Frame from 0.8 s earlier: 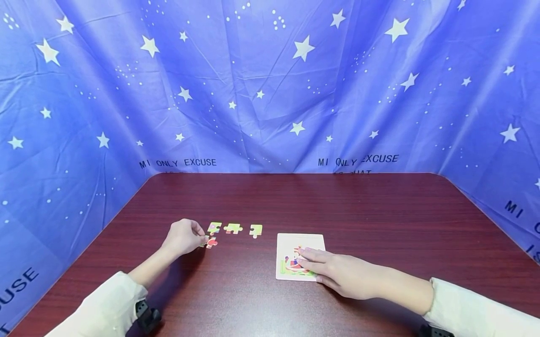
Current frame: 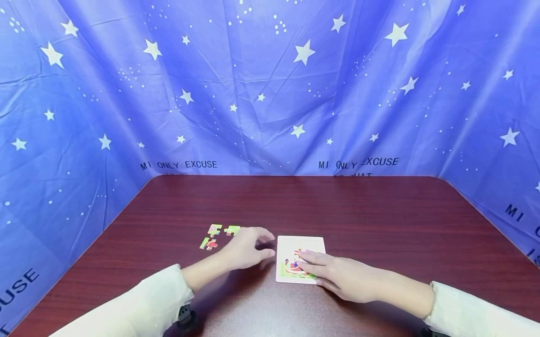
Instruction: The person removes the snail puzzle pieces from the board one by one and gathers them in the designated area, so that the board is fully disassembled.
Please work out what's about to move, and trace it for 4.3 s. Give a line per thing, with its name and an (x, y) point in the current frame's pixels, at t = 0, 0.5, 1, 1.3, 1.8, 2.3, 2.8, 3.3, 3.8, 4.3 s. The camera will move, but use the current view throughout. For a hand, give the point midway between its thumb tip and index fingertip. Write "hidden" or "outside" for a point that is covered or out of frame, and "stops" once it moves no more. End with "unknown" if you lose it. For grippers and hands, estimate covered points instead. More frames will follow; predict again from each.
red and orange puzzle center piece: (298, 256) (298, 256) (298, 257) (299, 257) (300, 256) (301, 255) (295, 253) (296, 255) (295, 255) (276, 256)
left hand: (277, 248) (300, 259) (300, 259) (299, 259) (301, 259) (303, 260) (298, 255) (299, 259) (297, 252) (280, 246)
right hand: (311, 275) (311, 275) (315, 277) (321, 283) stops

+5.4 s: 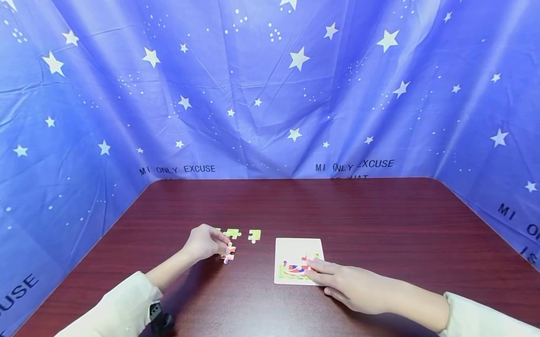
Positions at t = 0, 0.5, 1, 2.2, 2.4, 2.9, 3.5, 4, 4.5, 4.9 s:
pink and green puzzle edge piece: (313, 257) (313, 257) (313, 257) (313, 257) (313, 257) (313, 257) (313, 257) (312, 261) (313, 259) (302, 249)
left hand: (232, 250) (232, 246) (230, 243) (245, 242) (269, 247) (304, 266) (304, 271) (309, 262) (312, 258) (302, 247)
right hand: (319, 284) (319, 284) (319, 284) (319, 285) (319, 285) (318, 284) (323, 289) stops

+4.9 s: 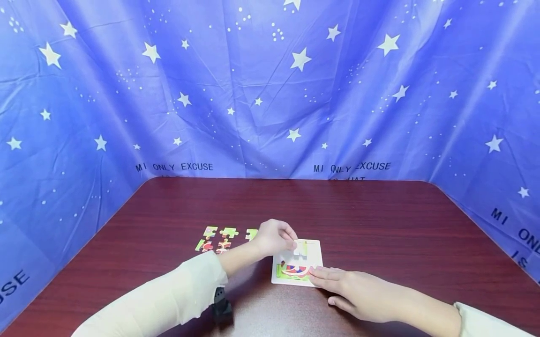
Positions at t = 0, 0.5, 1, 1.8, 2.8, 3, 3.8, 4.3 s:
pink and green puzzle edge piece: (300, 249) (266, 249) (252, 250) (250, 251) stops
left hand: (299, 247) (266, 247) (251, 251) (250, 250) (289, 270) stops
right hand: (322, 291) (323, 290) (323, 290) (324, 291) (323, 290) (322, 289) (304, 282) (303, 282)

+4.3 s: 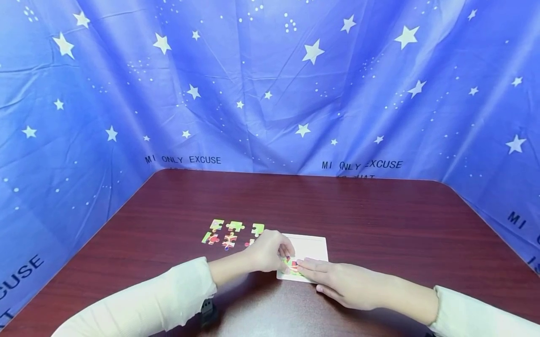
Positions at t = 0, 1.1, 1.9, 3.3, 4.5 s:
green and red puzzle corner piece: (289, 265) (291, 261) (242, 248) (202, 257) (200, 257)
left hand: (294, 266) (293, 259) (248, 245) (202, 256) (226, 244)

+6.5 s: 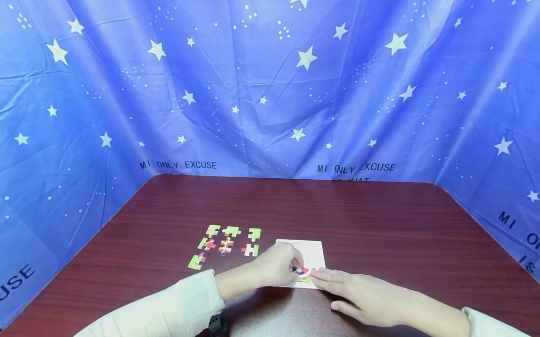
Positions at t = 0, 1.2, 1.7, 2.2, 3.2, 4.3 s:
multicolored snail shell puzzle piece: (301, 274) (300, 275) (272, 271) (236, 267) (222, 265) hidden
left hand: (301, 275) (304, 275) (277, 269) (241, 265) (228, 266) (287, 267)

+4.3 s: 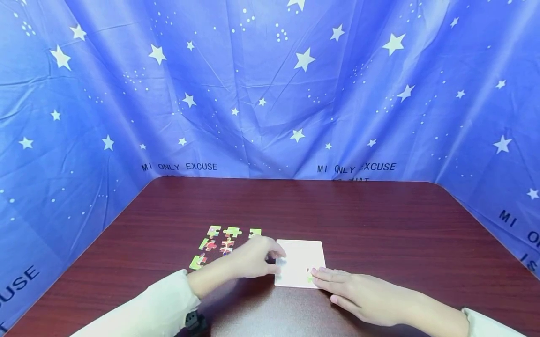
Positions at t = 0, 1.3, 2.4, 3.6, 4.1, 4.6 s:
pale green and pink puzzle corner piece: (311, 277) (313, 276) (308, 272) (247, 269) stops
left hand: (286, 266) (312, 277) (310, 267) (252, 265) stops
right hand: (326, 292) (333, 296) (334, 297) (309, 279) unknown

